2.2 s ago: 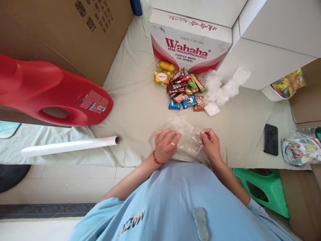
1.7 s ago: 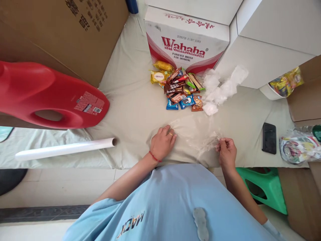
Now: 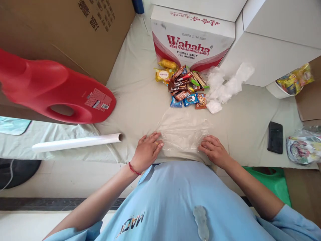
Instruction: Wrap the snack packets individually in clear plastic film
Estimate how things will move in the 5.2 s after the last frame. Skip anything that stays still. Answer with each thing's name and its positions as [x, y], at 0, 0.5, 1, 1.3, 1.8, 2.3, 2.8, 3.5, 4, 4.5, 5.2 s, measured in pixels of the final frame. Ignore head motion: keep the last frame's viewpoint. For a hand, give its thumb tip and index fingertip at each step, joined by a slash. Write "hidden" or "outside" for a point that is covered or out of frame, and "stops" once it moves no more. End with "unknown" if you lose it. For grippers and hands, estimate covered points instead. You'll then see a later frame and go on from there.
clear plastic film sheet: [183, 133] [191, 132] [190, 132] [190, 131] [190, 134] [187, 133] stops
dark brown snack bars: [178, 86] [178, 86] [178, 86] [178, 86] [178, 86] [178, 86] [178, 86] [175, 82] [192, 84] [226, 120] [183, 134]
left hand: [162, 143]/[163, 144] [166, 134]/[163, 144] [167, 149]/[168, 136] [161, 150]/[164, 136] [181, 129]/[183, 125] [172, 131]/[171, 119] [172, 136]/[169, 123] stops
right hand: [204, 148]/[197, 150] [215, 155]/[206, 154] [223, 142]/[218, 142] [168, 151]/[164, 145] [166, 154]/[161, 148] [197, 148]/[193, 138] [198, 104]/[194, 104] [177, 88]/[176, 81] [195, 87]/[191, 79] [230, 124]/[228, 116] [185, 132]/[181, 130]

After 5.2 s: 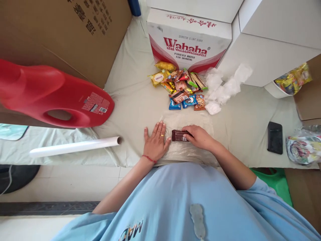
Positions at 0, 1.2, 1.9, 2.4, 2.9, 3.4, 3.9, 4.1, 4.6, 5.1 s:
clear plastic film sheet: [187, 137] [187, 137] [187, 137] [185, 136] [182, 127] [182, 128] [180, 130] [185, 134] [186, 134] [188, 135]
left hand: [169, 137]/[166, 123] [168, 137]/[166, 124] [163, 141]/[171, 133] [157, 157]/[162, 157] [157, 127]/[156, 128] [179, 139]/[185, 134] [180, 139]/[185, 134] [173, 143]/[181, 140] [170, 132]/[164, 131] [184, 145]/[190, 138]
right hand: [184, 135]/[180, 132] [185, 141]/[182, 131] [184, 141]/[182, 130] [205, 160]/[202, 159] [203, 129]/[201, 130] [186, 117]/[184, 107] [185, 130]/[185, 131] [185, 141]/[180, 141] [181, 142]/[180, 141] [191, 149]/[184, 149]

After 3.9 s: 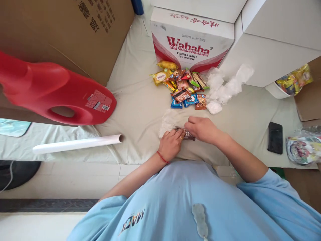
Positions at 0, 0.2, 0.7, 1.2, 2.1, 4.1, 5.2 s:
clear plastic film sheet: [182, 129] [187, 133] [187, 133] [190, 133] [184, 132] hidden [246, 92]
dark brown snack bars: [185, 134] [185, 133] [184, 133] [186, 132] [184, 132] hidden [246, 92]
clear plastic film sheet: [214, 107] [214, 107] [214, 107] [214, 107] [214, 107] [214, 107] [191, 132]
left hand: [181, 138]/[186, 133] [175, 141]/[183, 139] [171, 131]/[166, 130] [186, 143]/[191, 137] [185, 144]/[188, 142] [154, 145]/[154, 142] [190, 131]/[185, 129]
right hand: [187, 129]/[186, 130] [186, 140]/[181, 139] [182, 140]/[181, 140] [192, 147]/[186, 148] [185, 127]/[185, 128] unknown

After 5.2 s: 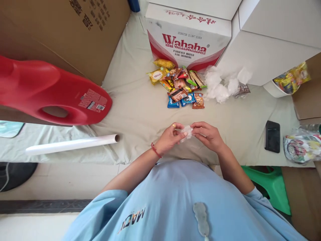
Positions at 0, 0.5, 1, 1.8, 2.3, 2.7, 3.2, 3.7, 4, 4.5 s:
clear plastic film sheet: [187, 132] [182, 127] [193, 131] [189, 126] [185, 129] [179, 130] [180, 129] [184, 129] [183, 130] [180, 124]
left hand: [186, 130]/[182, 129] [176, 127]/[172, 129] [176, 127]/[171, 129] [169, 124]/[163, 124] [173, 137]/[168, 134] [172, 122]/[167, 126] [158, 110]/[153, 114] [165, 115]/[162, 116] [171, 130]/[165, 112] [183, 143]/[185, 139]
right hand: [195, 134]/[191, 134] [204, 134]/[200, 130] [199, 123]/[198, 125] [212, 125]/[210, 128] [188, 129]/[186, 117] [186, 125]/[182, 124] [187, 155]/[187, 158] [204, 112]/[206, 111] [194, 117]/[196, 117] [197, 116]/[200, 118]

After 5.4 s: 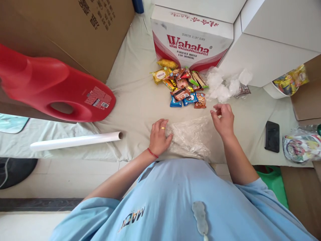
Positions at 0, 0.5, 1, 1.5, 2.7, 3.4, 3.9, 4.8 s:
clear plastic film sheet: [192, 136] [200, 134] [198, 140] [190, 137] [183, 127] [186, 128] [185, 133] [185, 133]
blue and brown snack packets: [189, 99] [189, 99] [189, 99] [189, 99] [189, 99] [189, 99] [184, 97] [187, 92]
left hand: [171, 133]/[169, 122] [181, 128]/[175, 127] [182, 137]/[178, 129] [175, 140]/[165, 137] [157, 138]/[158, 129] [169, 125]/[170, 116] [169, 131]/[169, 120] [169, 131]/[169, 120]
right hand: [211, 113]/[211, 110] [191, 144]/[187, 141] [200, 123]/[198, 123] [188, 112]/[185, 110] [169, 149]/[162, 142] [174, 152]/[168, 146] [190, 103]/[187, 93] [184, 84]/[188, 91]

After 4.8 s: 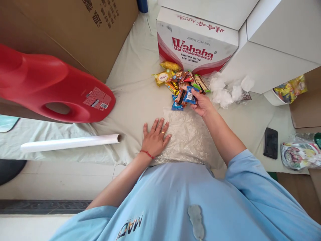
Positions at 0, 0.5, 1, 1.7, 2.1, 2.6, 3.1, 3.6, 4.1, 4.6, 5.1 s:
clear plastic film sheet: [186, 137] [186, 137] [186, 137] [186, 137] [186, 137] [186, 137] [186, 137] [184, 136] [184, 130] [182, 126] [182, 125]
blue and brown snack packets: [189, 96] [185, 99] [204, 100] [219, 116] [184, 136] [183, 133] [183, 132] stops
right hand: [187, 88]/[190, 95] [181, 95]/[186, 98] [199, 103]/[203, 101] [220, 121]/[220, 109] [185, 140]/[179, 135] [185, 140]/[181, 127] [184, 138]/[181, 128] [201, 161]/[195, 153] [202, 139]/[202, 140] [205, 120]/[204, 117] [185, 116]/[185, 113]

